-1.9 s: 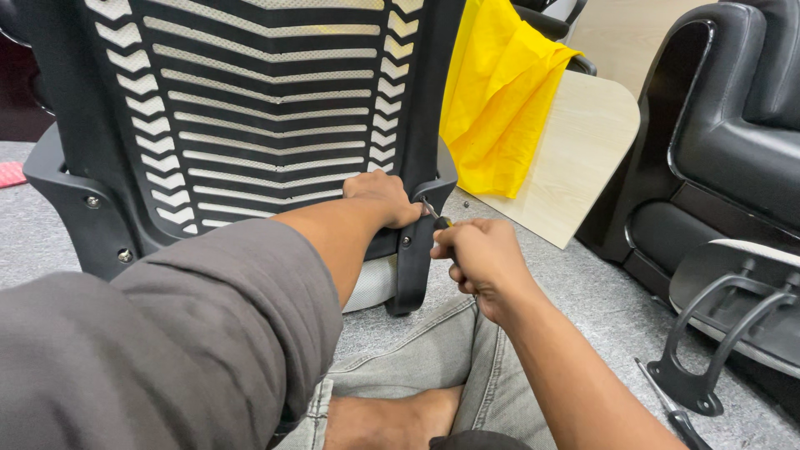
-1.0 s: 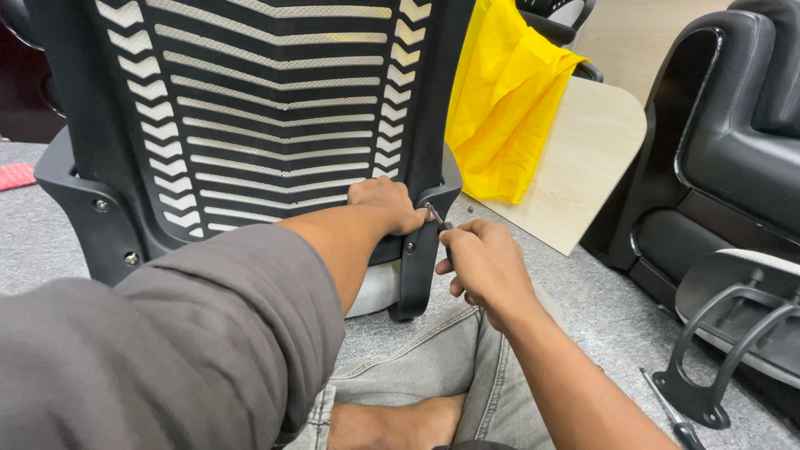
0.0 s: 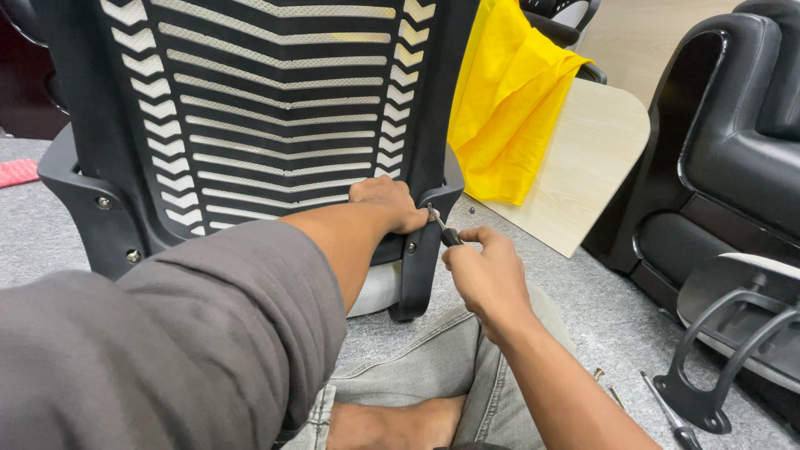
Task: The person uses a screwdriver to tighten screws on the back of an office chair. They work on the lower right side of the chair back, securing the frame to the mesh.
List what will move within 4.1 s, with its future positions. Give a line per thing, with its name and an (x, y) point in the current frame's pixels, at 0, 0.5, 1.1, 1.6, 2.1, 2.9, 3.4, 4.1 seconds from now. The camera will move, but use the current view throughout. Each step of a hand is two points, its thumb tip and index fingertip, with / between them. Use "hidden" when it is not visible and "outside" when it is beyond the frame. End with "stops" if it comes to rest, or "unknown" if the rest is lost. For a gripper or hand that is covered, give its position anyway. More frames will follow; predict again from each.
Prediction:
right hand: (454, 259)/(461, 236) (444, 262)/(445, 228) (454, 269)/(457, 234) (454, 250)/(455, 224) (448, 262)/(449, 231) (465, 242)/(459, 232) (458, 260)/(461, 241) (446, 262)/(453, 236)

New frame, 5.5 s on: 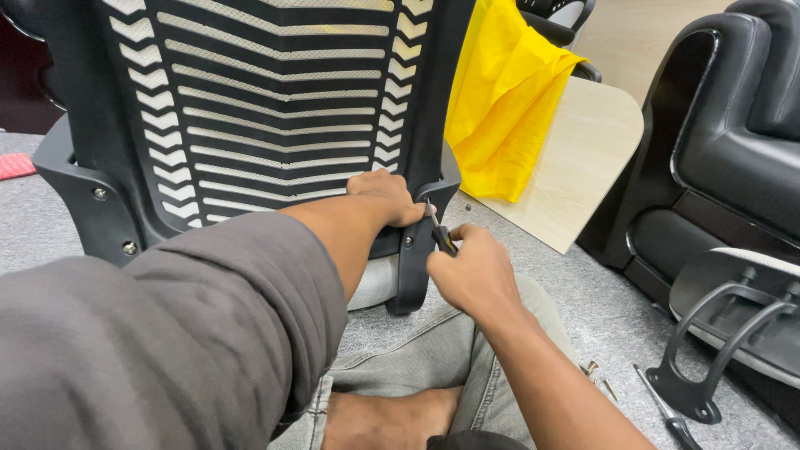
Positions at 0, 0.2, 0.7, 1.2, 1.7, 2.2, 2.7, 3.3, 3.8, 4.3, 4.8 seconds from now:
right hand: (440, 258)/(450, 244) (446, 269)/(451, 239) (458, 258)/(468, 228) (444, 271)/(457, 234) (444, 277)/(450, 237) (451, 274)/(446, 232) (456, 266)/(461, 243) (449, 243)/(444, 239) (458, 268)/(462, 231) (447, 260)/(439, 248) (458, 250)/(451, 254)

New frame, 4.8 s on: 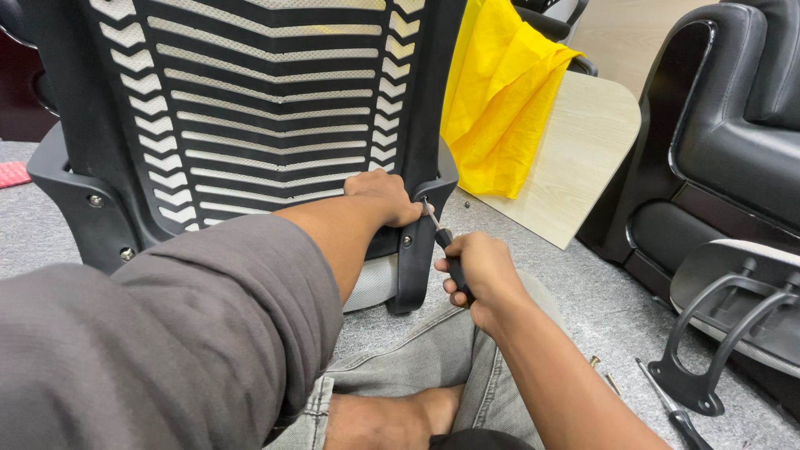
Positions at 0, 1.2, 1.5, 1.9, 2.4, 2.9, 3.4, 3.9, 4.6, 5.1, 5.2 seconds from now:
right hand: (455, 248)/(449, 251) (457, 273)/(451, 229) (454, 264)/(463, 252) (453, 260)/(457, 222) (452, 263)/(443, 228) (448, 246)/(454, 234) (447, 259)/(448, 230) (432, 271)/(448, 236) (469, 227)/(454, 233) (456, 262)/(451, 225) (459, 271)/(450, 230)

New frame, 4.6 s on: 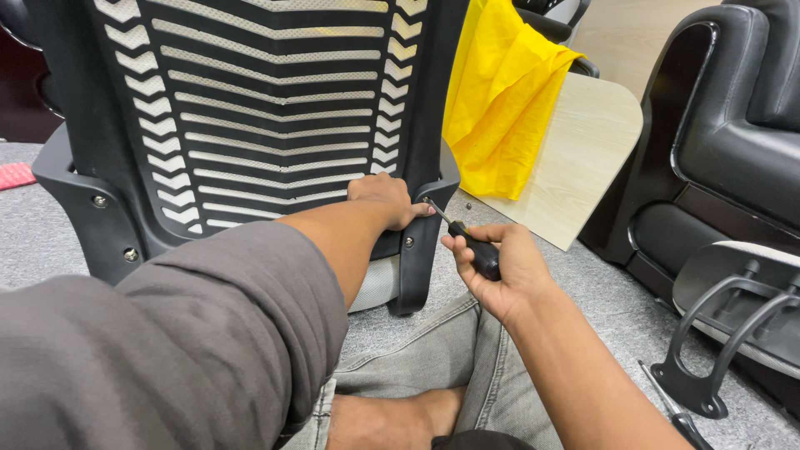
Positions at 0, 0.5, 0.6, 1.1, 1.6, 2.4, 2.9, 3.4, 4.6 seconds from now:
black and yellow handled screwdriver: (461, 234) (451, 236) (452, 239) (459, 232) (462, 238) (464, 239) (461, 242) (464, 249) (530, 230)
left hand: (439, 212)/(394, 205) (435, 211)/(394, 203) (435, 211)/(395, 203) (438, 211)/(393, 204) (435, 211)/(393, 205) (439, 214)/(394, 205) (435, 216)/(393, 206) (435, 221)/(391, 205) (428, 225)/(391, 208)
right hand: (472, 229)/(457, 235) (459, 264)/(454, 227) (463, 273)/(453, 232) (478, 266)/(466, 228) (477, 273)/(467, 235) (475, 269)/(472, 232) (473, 269)/(469, 233) (475, 277)/(472, 241) (536, 236)/(523, 240)

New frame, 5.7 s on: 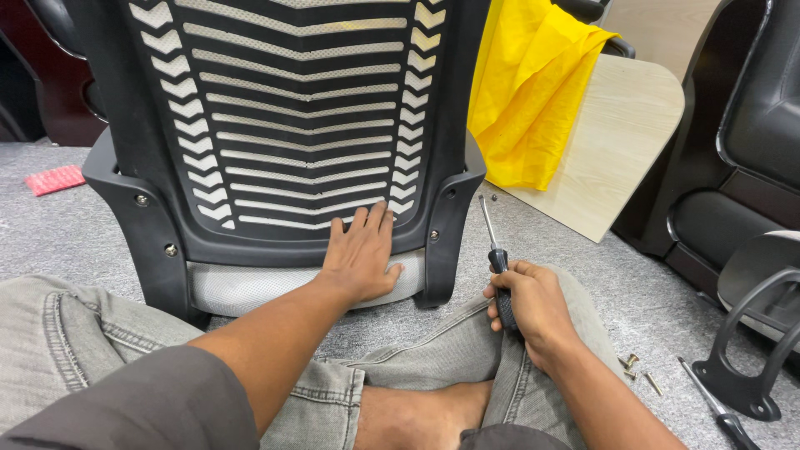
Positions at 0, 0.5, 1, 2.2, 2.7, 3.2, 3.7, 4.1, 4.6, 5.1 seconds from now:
black and yellow handled screwdriver: (498, 260) (498, 258) (500, 257) (500, 257) (478, 271) (463, 283) (467, 280) stops
left hand: (398, 269)/(384, 208) (396, 264)/(376, 208) (402, 272)/(371, 208) (401, 259)/(372, 211) (398, 258)/(370, 212) (397, 258)/(372, 202) (405, 268)/(400, 218) (415, 258)/(405, 218) (439, 275)/(404, 220) (444, 277)/(404, 208)
right hand: (498, 277)/(491, 280) (498, 276)/(489, 278) (501, 272)/(491, 273) (500, 274)/(490, 274) (479, 290)/(470, 291) (463, 303)/(454, 304) (468, 297)/(460, 299) (469, 294)/(459, 295) (467, 297)/(457, 297) (469, 291)/(459, 293)

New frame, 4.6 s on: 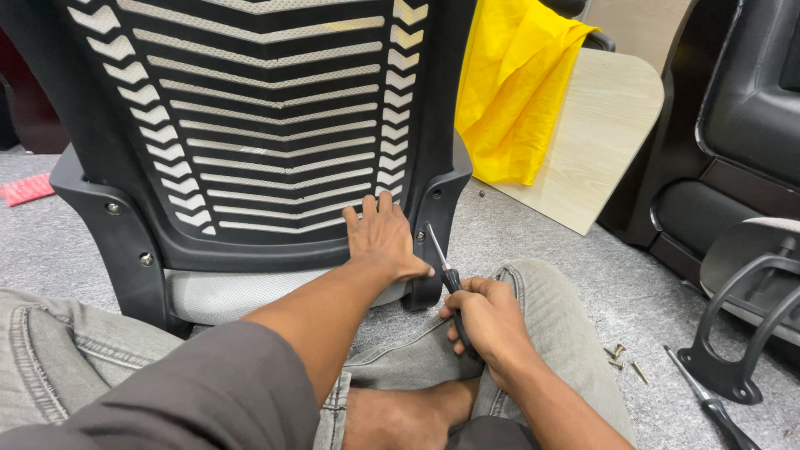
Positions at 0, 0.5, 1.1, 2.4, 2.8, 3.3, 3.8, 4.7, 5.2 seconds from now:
black and yellow handled screwdriver: (451, 280) (452, 276) (452, 278) (449, 284) (445, 283) (441, 282) (436, 273) (441, 258) (441, 251)
left hand: (426, 277)/(388, 222) (431, 279)/(387, 210) (431, 278)/(390, 219) (427, 252)/(385, 208) (418, 249)/(384, 210) (422, 251)/(383, 208) (427, 250)/(385, 208) stops
right hand: (454, 301)/(444, 300) (456, 294)/(446, 297) (453, 298)/(445, 301) (453, 299)/(445, 300) (453, 294)/(446, 301) (450, 290)/(439, 303) (440, 275)/(435, 278) (450, 259)/(444, 261) (449, 249)/(443, 253)

